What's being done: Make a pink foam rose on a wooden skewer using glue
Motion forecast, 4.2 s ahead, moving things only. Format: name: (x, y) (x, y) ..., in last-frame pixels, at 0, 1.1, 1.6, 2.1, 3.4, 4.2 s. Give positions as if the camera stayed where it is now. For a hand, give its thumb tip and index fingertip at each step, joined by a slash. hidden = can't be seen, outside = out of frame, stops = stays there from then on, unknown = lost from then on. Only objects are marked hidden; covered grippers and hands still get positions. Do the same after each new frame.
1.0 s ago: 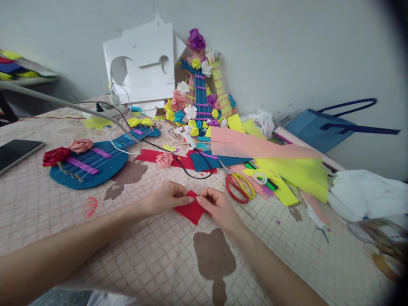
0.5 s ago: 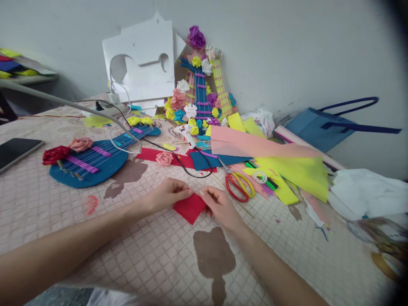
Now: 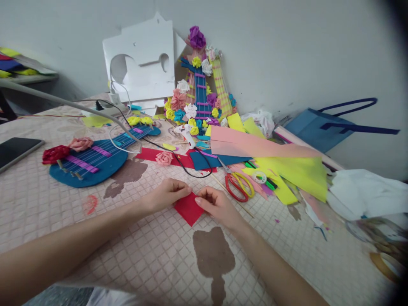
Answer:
small red folded paper square: (189, 209) (190, 209) (189, 209) (185, 201) (190, 186) (187, 179)
left hand: (196, 191)/(181, 201) (197, 198)/(188, 205) (197, 196)/(192, 201) (193, 186)/(187, 194) (198, 191)/(197, 190) (194, 183)/(191, 182)
right hand: (195, 199)/(199, 202) (196, 195)/(199, 202) (194, 199)/(200, 206) (195, 197)/(199, 202) (198, 191)/(201, 198) (237, 182)/(242, 181)

